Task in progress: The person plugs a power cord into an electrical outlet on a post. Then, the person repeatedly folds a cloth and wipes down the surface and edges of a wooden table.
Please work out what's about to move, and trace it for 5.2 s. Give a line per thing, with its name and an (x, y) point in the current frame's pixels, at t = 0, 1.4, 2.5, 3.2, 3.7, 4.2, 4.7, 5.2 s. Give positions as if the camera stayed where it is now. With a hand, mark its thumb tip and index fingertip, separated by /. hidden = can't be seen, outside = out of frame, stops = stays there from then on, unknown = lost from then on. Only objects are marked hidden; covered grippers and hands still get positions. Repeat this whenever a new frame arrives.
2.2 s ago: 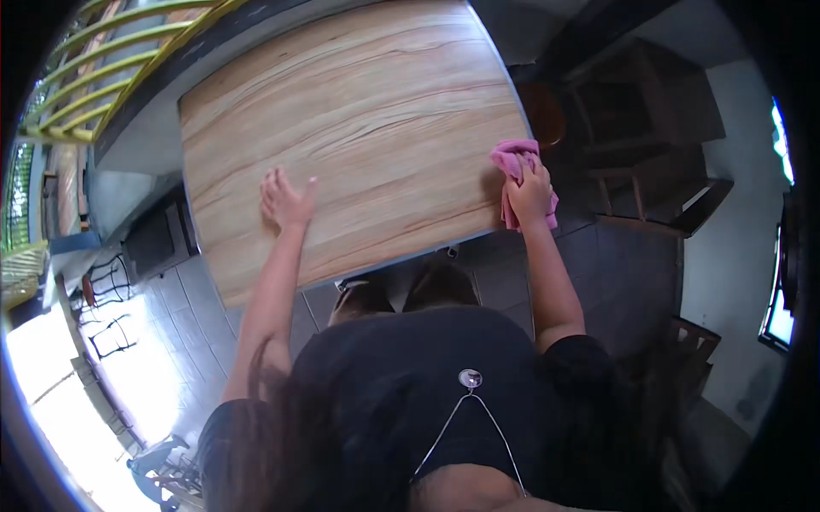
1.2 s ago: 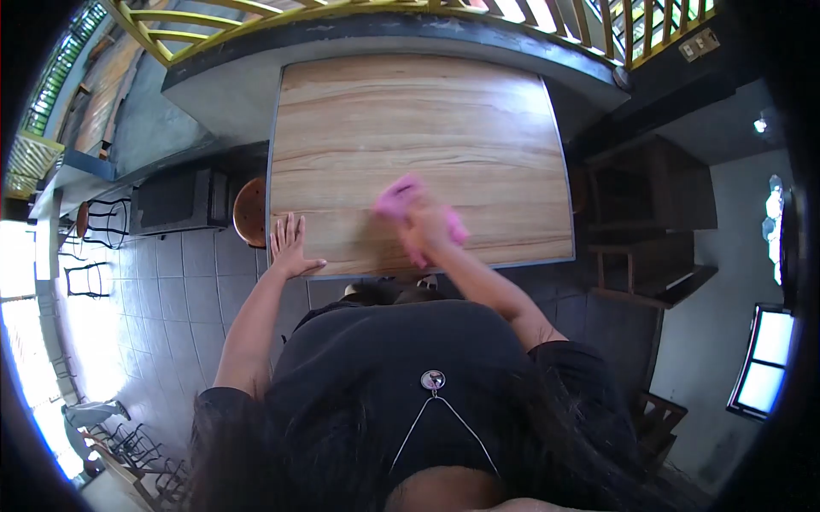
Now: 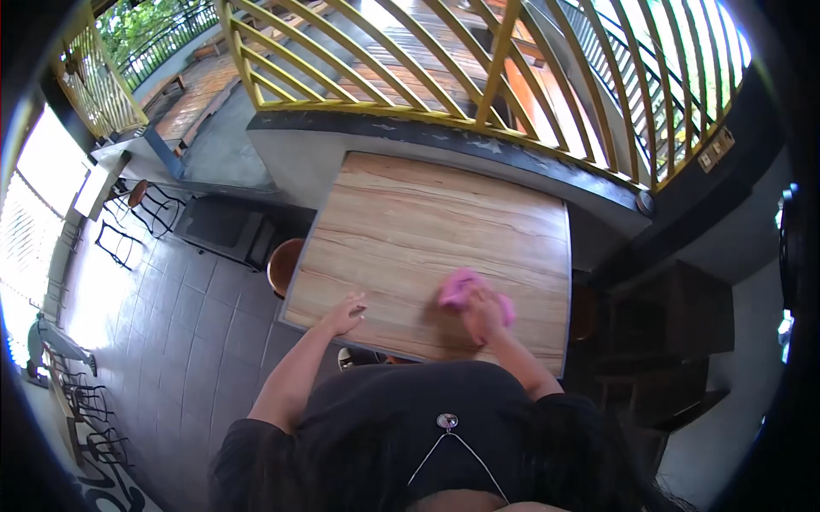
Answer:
pink cloth: (474, 296) (388, 301) (428, 286) (404, 304) (380, 244) (347, 269) (371, 330) (371, 332)
left hand: (361, 318)/(362, 306) (378, 295)/(380, 277) (419, 303)/(416, 264) (390, 330)/(389, 291) (364, 264)/(366, 227) (333, 293)/(337, 254) (360, 352)/(363, 311) (355, 312)/(340, 294)
right hand: (467, 310)/(471, 290) (402, 306)/(410, 286) (418, 311)/(419, 274) (387, 337)/(390, 300) (358, 271)/(368, 237) (331, 303)/(338, 260) (359, 361)/(362, 325) (389, 335)/(407, 322)

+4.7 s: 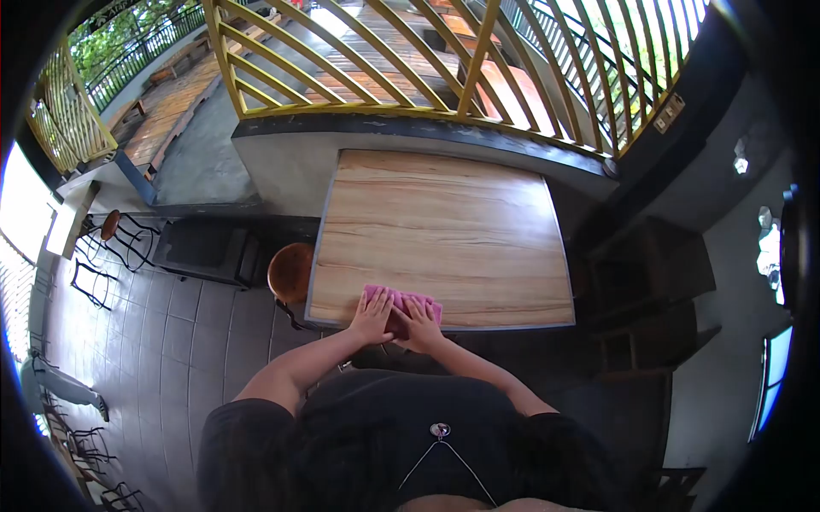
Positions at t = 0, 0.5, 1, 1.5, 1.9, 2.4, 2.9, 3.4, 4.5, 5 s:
pink cloth: (401, 311) (399, 314) (366, 287) (366, 210) (372, 187) (352, 176) (436, 199) (476, 198) (404, 265) (411, 259)
left hand: (392, 336)/(388, 295) (380, 297)/(360, 284) (389, 281)/(364, 252) (385, 211)/(379, 181) (394, 193)/(377, 167) (371, 175)/(362, 155) (442, 198)/(447, 183) (489, 198)/(484, 184) (393, 256)/(375, 246) (418, 228)/(409, 220)
right hand: (395, 344)/(393, 307) (418, 313)/(431, 298) (437, 254)/(453, 243) (440, 243)/(455, 225) (442, 242)/(455, 225) (443, 243)/(454, 226) (442, 244)/(456, 227) (438, 245)/(454, 228) (437, 238)/(449, 227) (432, 243)/(433, 231)

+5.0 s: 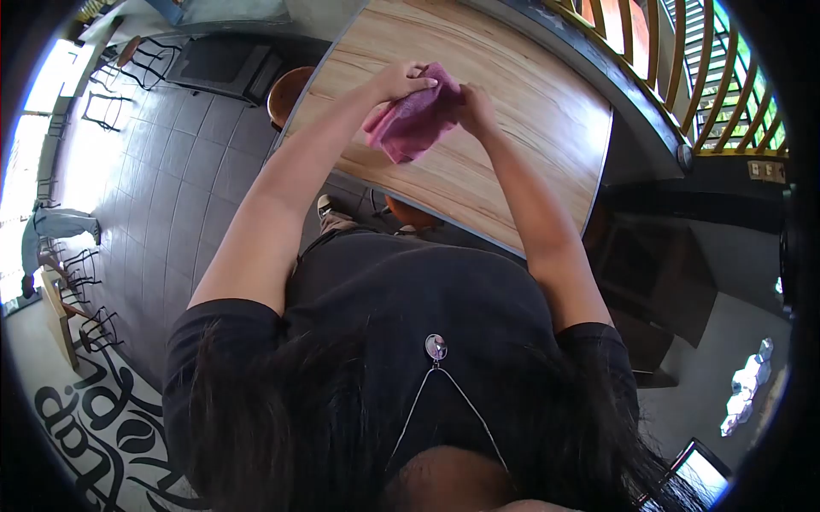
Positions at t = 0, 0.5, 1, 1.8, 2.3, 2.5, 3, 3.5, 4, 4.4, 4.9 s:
pink cloth: (414, 114) (456, 113) (448, 126) (378, 115) (382, 38) (469, 43) (401, 8) (537, 72) (459, 50) (434, 49) (443, 113)
left hand: (432, 81)/(427, 69) (427, 56)/(420, 45) (336, 103)/(327, 81) (343, 73)/(330, 49) (340, 71)/(330, 50) (339, 73)/(328, 52) (337, 75)/(328, 51) (337, 74)/(328, 50) (336, 72)/(328, 49) (337, 72)/(330, 50) (338, 63)/(331, 49)
right hand: (447, 106)/(454, 93) (504, 103)/(510, 94) (419, 131)/(434, 96) (368, 118)/(368, 97) (367, 42)/(370, 32) (453, 40)/(458, 37) (383, 10)/(389, 0) (522, 57)/(527, 65) (451, 61)/(455, 42) (420, 52)/(427, 39) (418, 108)/(436, 95)

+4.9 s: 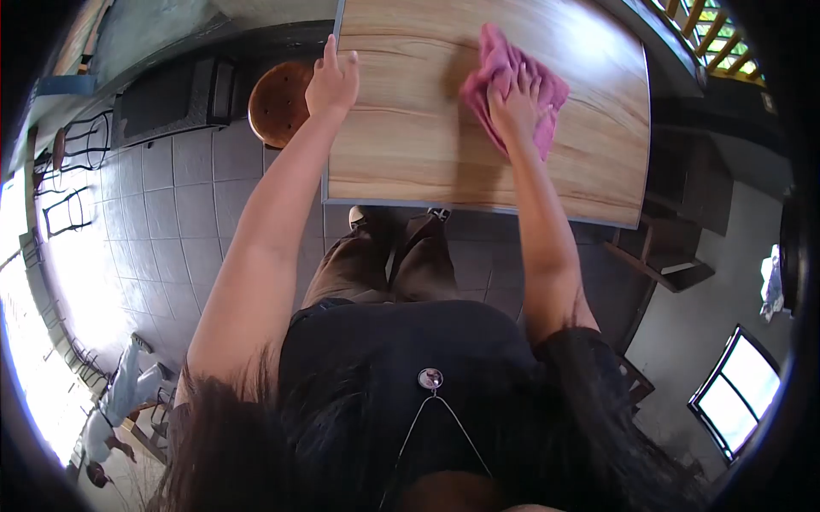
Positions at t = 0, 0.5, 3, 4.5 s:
pink cloth: (515, 95) (548, 170) (605, 26) (617, 47)
right hand: (483, 93)/(497, 71) (534, 168)/(544, 161) (601, 25)/(598, 17) (611, 41)/(628, 38)

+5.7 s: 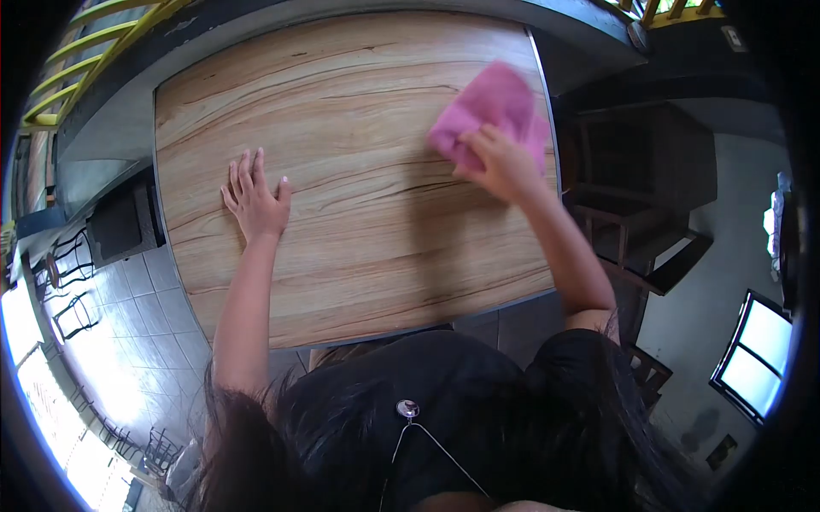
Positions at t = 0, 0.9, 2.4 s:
pink cloth: (492, 122) (448, 116) (404, 196)
left hand: (282, 179)/(259, 148) (280, 180)/(258, 149) (292, 185)/(278, 159)
right hand: (470, 156)/(469, 127) (430, 146)/(423, 114) (433, 187)/(405, 165)

